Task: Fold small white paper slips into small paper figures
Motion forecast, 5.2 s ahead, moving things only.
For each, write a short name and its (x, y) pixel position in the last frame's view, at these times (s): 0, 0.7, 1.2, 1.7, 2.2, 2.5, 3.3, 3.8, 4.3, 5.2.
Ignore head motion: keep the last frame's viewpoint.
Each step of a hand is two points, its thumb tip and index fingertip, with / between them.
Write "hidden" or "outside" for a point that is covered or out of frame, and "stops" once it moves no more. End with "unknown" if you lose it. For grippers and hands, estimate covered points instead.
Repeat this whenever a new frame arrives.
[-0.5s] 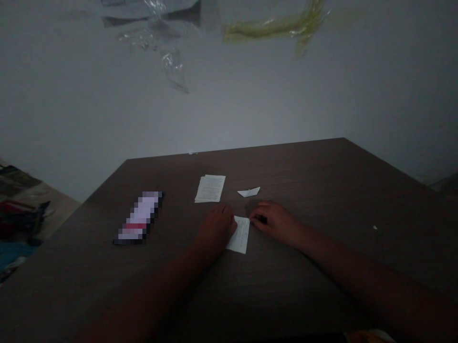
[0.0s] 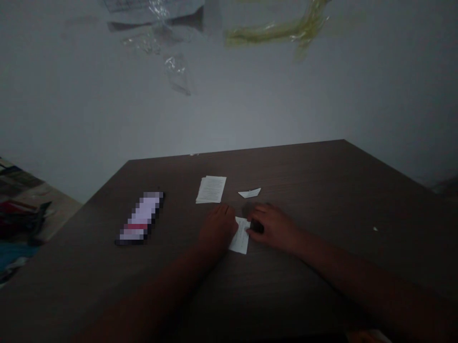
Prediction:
left hand: (229, 221)/(234, 223) (228, 219)/(233, 221) (229, 220)/(234, 221) (228, 220)/(232, 221) (228, 220)/(232, 221) (229, 220)/(232, 222) (227, 220)/(232, 220) (235, 235)/(243, 235) (238, 248)/(245, 236) (237, 254)/(245, 231)
right hand: (247, 231)/(247, 226) (248, 231)/(246, 233) (249, 220)/(248, 224) (249, 239)/(248, 224) (247, 229)/(247, 222) (247, 242)/(240, 244) (257, 252)/(252, 261) (254, 247)/(249, 256) (251, 249)/(242, 240) (250, 230)/(248, 222)

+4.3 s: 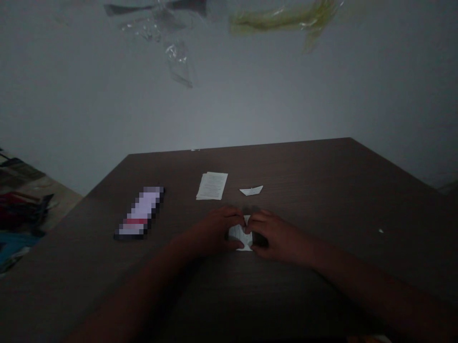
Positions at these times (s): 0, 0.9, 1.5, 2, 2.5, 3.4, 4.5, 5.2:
small white paper slip: (241, 234) (242, 234) (241, 233) (245, 232) (244, 219) stops
left hand: (238, 245)/(246, 234) (237, 251)/(246, 228) (240, 255)/(247, 226) (244, 246)/(249, 232) (242, 226)/(243, 224) (236, 237)/(241, 240) (233, 226)/(236, 222) (232, 223)/(236, 222)
right hand: (251, 247)/(242, 237) (251, 228)/(249, 219) (247, 250)/(238, 224) (247, 231)/(244, 219) (250, 231)/(249, 229) (251, 217)/(249, 215) (251, 224)/(242, 226) (250, 231)/(238, 230)

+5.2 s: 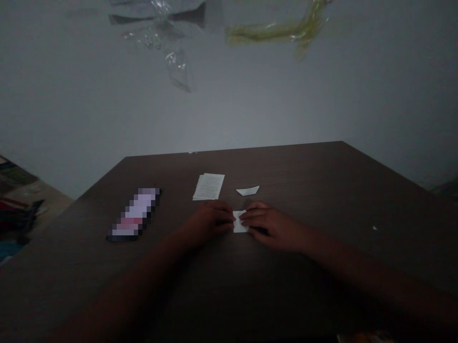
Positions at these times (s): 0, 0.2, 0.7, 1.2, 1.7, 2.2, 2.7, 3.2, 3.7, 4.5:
left hand: (229, 225)/(233, 224) (230, 226)/(234, 224) (229, 226)/(236, 221) (230, 226)/(234, 229) (230, 229)/(235, 230) (231, 228)/(231, 226) (229, 229)/(233, 231) (222, 233)/(235, 235) (227, 220)/(235, 218) (221, 222)/(234, 218)
right hand: (247, 232)/(234, 232) (247, 234)/(234, 230) (246, 236)/(235, 231) (246, 237)/(235, 231) (246, 238)/(235, 233) (246, 239)/(234, 234) (246, 241)/(232, 234) stops

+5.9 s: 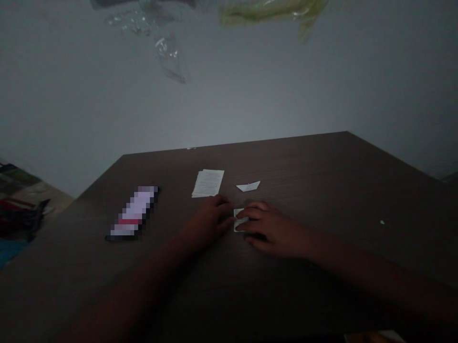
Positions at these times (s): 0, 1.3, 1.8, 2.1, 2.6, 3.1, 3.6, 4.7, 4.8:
left hand: (231, 218)/(236, 211) (232, 221)/(236, 210) (231, 221)/(235, 213) (229, 217)/(234, 213) (232, 220)/(234, 214) (234, 224)/(238, 217) (233, 230)/(237, 217) stops
right hand: (246, 240)/(234, 234) (243, 231)/(233, 228) (244, 233)/(233, 228) (243, 233)/(235, 230) (244, 233)/(234, 230) (245, 233)/(239, 235) (247, 227)/(246, 232) (246, 230)/(243, 229) (246, 235)/(244, 237)

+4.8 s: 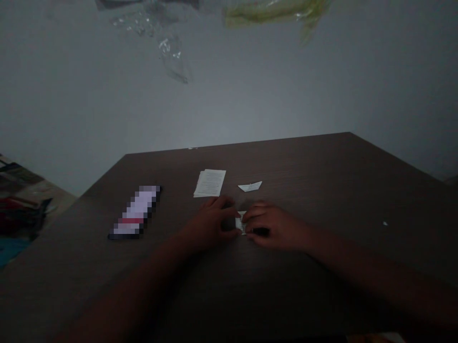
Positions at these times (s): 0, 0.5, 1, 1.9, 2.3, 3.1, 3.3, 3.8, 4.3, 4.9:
right hand: (247, 235)/(245, 238) (249, 221)/(248, 224) (250, 217)/(247, 217) (253, 212)/(250, 213) (250, 223)/(249, 214) (249, 236)/(246, 218) (250, 228)/(250, 215) (252, 214)/(255, 207) (248, 235)/(247, 220) (249, 233)/(251, 218)

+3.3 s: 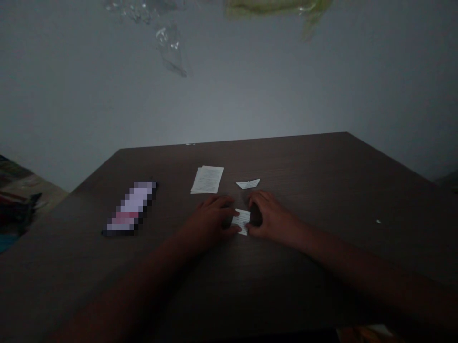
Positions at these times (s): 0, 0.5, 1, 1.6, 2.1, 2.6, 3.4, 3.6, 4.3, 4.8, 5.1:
right hand: (247, 225)/(247, 211) (249, 211)/(252, 205) (245, 231)/(244, 217) (246, 230)/(248, 215) (246, 211)/(252, 203) (251, 207)/(254, 203) (245, 232)/(241, 217) (246, 228)/(244, 215) (249, 205)/(250, 203) (242, 224)/(238, 220) (245, 223)/(240, 219)

